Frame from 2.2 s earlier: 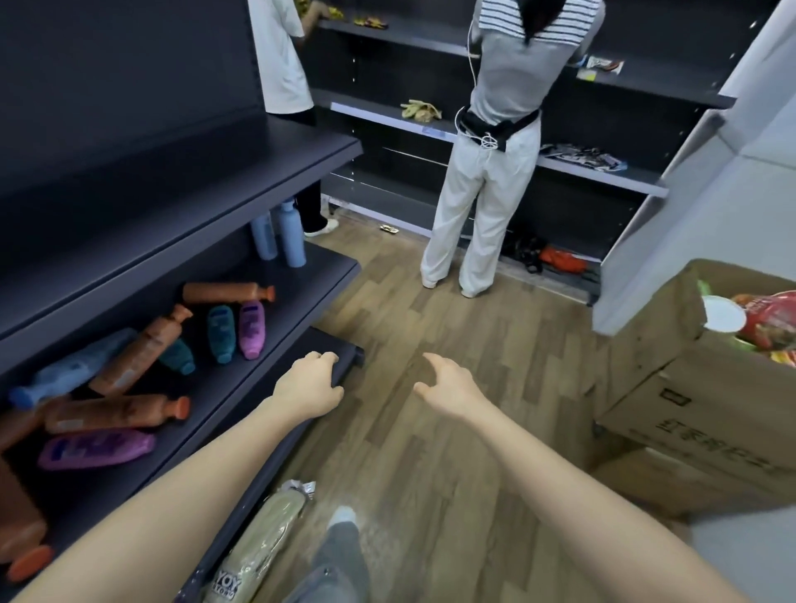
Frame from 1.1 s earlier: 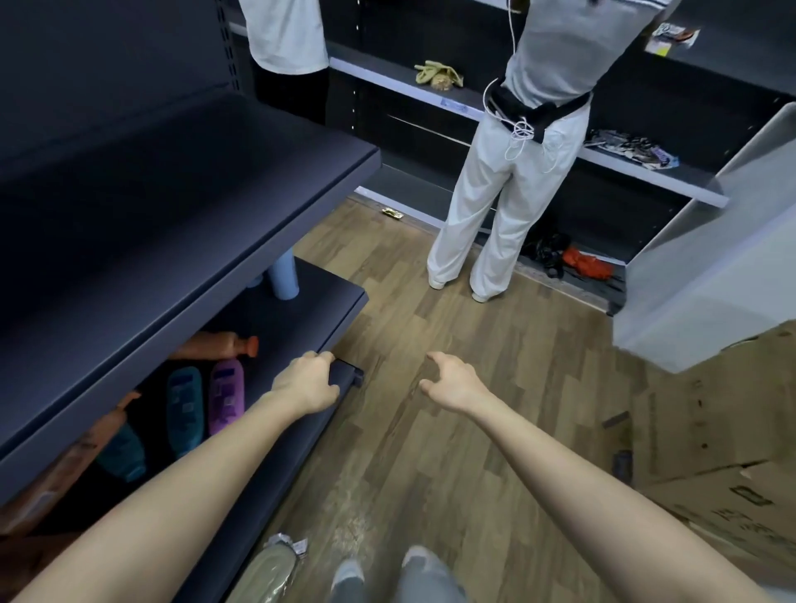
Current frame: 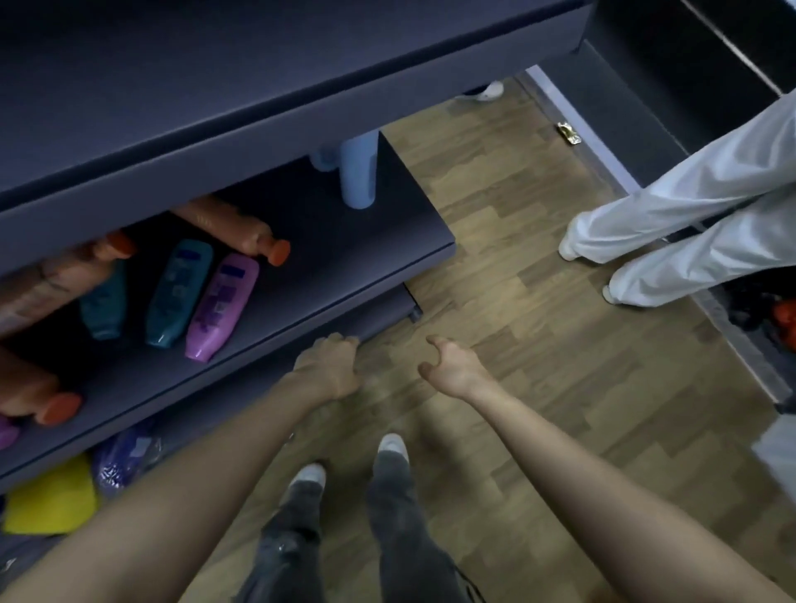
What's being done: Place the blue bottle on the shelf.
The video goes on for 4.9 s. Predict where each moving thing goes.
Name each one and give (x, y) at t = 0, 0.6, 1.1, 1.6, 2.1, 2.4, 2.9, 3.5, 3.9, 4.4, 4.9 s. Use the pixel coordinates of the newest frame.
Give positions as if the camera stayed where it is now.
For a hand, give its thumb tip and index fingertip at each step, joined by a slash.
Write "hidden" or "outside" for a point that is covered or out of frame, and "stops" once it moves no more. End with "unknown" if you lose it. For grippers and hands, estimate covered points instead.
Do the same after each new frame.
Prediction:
light blue shampoo bottle: (358, 165) (358, 165) (358, 165) (358, 143) (400, 179) (407, 206) (300, 346) hidden hidden hidden hidden
left hand: (358, 371)/(356, 340) (362, 273)/(349, 256) (364, 211)/(335, 172) (358, 199)/(341, 147) (363, 227)/(360, 176) (368, 250)/(351, 188) (298, 385)/(295, 291) unknown
right hand: (420, 363)/(430, 340) (387, 270)/(391, 247) (369, 213)/(374, 189) (342, 183)/(361, 145) (371, 195)/(385, 181) (386, 234)/(386, 203) (324, 386)/(276, 326) unknown

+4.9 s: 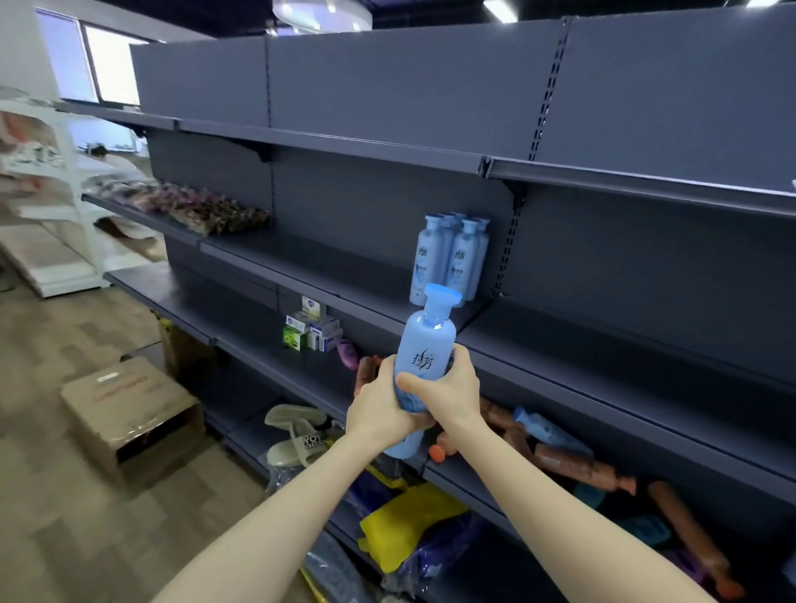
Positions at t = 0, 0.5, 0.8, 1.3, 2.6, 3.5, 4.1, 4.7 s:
light blue shampoo bottle: (422, 368) (439, 296) (448, 281) (448, 267) stops
left hand: (434, 414)/(408, 361) (450, 335)/(429, 302) (459, 314)/(440, 290) (454, 299)/(442, 280) (429, 290)/(429, 262) (428, 290)/(431, 267) (428, 290)/(429, 269) (411, 301)/(414, 287)
right hand: (400, 376)/(431, 349) (422, 302)/(446, 282) (433, 285)/(455, 267) (435, 272)/(456, 259) (433, 294)/(457, 280) (433, 293)/(454, 279) (433, 294)/(456, 284) (434, 301)/(446, 303)

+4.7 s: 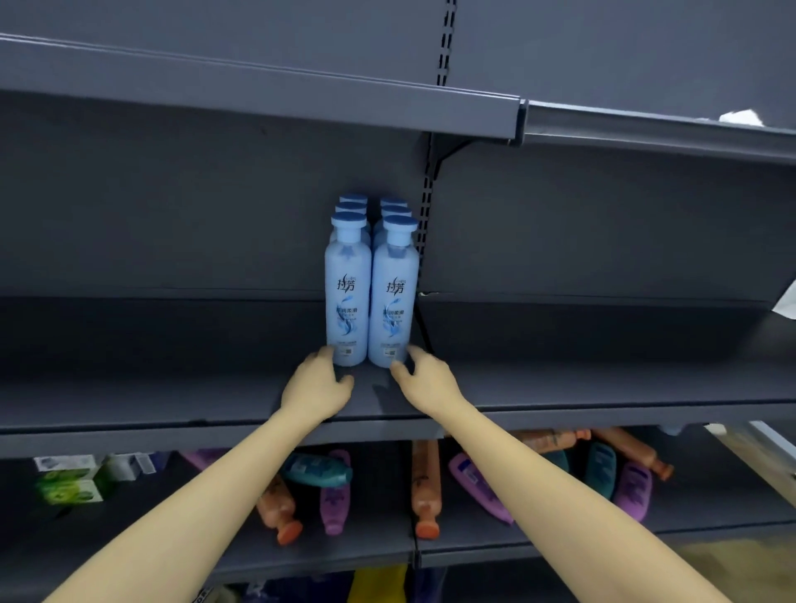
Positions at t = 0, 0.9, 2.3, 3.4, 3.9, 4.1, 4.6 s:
left hand: (349, 371)/(334, 340) outside/(539, 589) (426, 407)/(413, 370) (335, 261)/(356, 279) (337, 265)/(350, 281) stops
right hand: (394, 359)/(400, 349) outside (456, 400)/(466, 368) (410, 271)/(393, 287) (410, 275)/(398, 290) stops

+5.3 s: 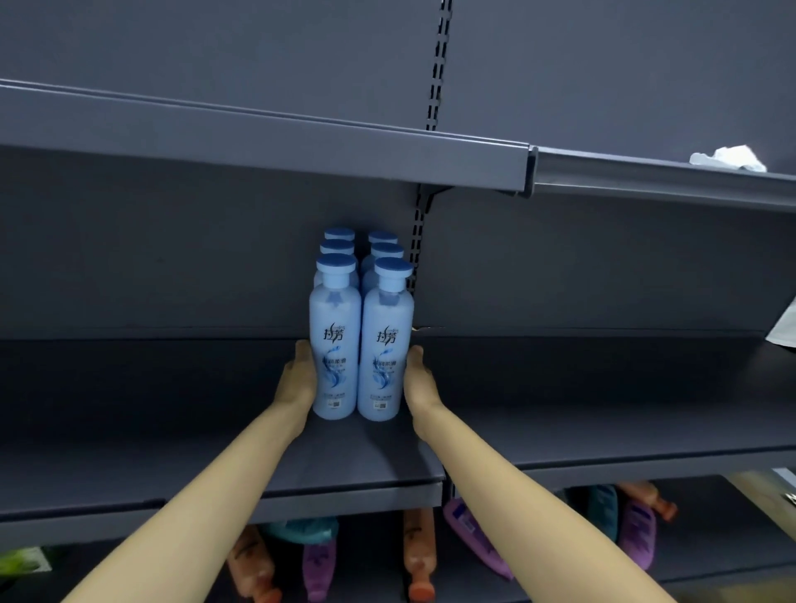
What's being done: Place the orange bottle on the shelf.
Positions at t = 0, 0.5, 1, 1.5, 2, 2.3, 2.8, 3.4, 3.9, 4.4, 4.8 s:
left hand: (302, 338)/(336, 353) (353, 412)/(340, 386) (558, 513)/(533, 476) outside outside outside (674, 576)/(652, 548) (703, 565)/(684, 541) (764, 553)/(740, 525) (767, 535)/(741, 508) (742, 527)/(720, 498)
right hand: (413, 345)/(385, 356) (447, 411)/(449, 398) (633, 533)/(623, 500) outside outside outside outside/(749, 594) (773, 596)/(779, 585) outside outside (770, 532)/(766, 511)

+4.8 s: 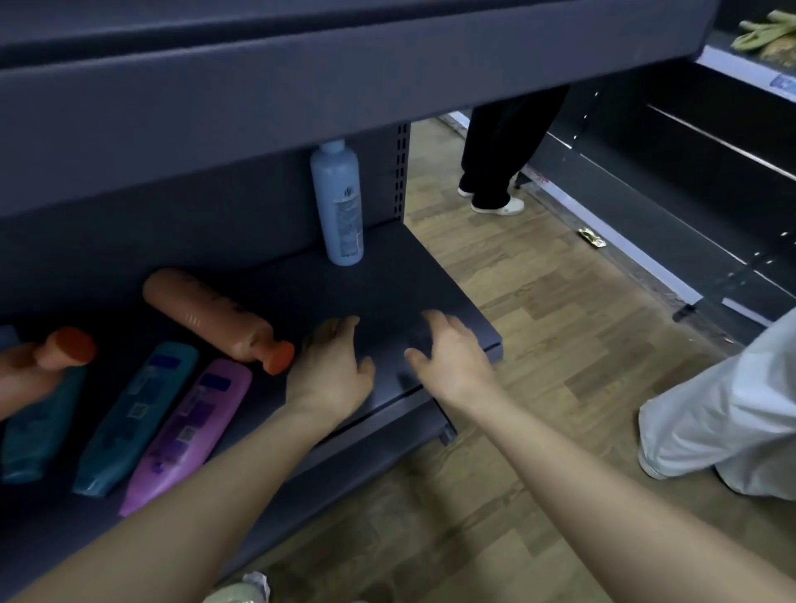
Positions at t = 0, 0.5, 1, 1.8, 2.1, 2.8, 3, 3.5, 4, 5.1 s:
light blue shampoo bottle: (338, 201) (338, 201) (338, 201) (388, 233) (411, 272) (635, 280) hidden hidden hidden hidden
left hand: (367, 349)/(351, 307) (354, 302)/(337, 263) (339, 241)/(305, 202) (353, 272)/(365, 224) (355, 315)/(369, 265) (595, 579)/(552, 242) unknown
right hand: (406, 343)/(421, 303) (376, 300)/(389, 269) (345, 249)/(357, 220) (352, 241)/(376, 228) (393, 284)/(414, 258) unknown

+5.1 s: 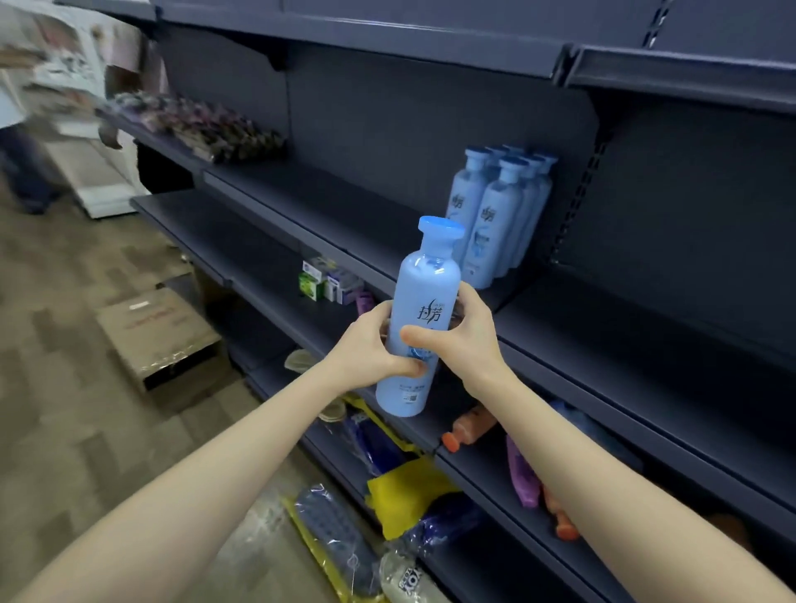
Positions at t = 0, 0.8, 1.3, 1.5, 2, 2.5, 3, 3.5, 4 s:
light blue shampoo bottle: (419, 318) (453, 225) (453, 207) (443, 202) (431, 196) (437, 209) stops
left hand: (426, 369)/(419, 319) (446, 275)/(445, 239) (447, 258)/(444, 221) (445, 246)/(442, 213) (439, 243)/(441, 209) (435, 272)/(444, 228) (428, 273)/(447, 226) (424, 275)/(448, 231) (424, 268)/(438, 242)
right hand: (404, 338)/(427, 291) (434, 246)/(454, 217) (439, 242)/(453, 216) (435, 241)/(452, 220) (439, 242)/(447, 217) (428, 266)/(444, 240) (423, 259)/(450, 247) (424, 259)/(449, 247) (429, 261)/(452, 254)

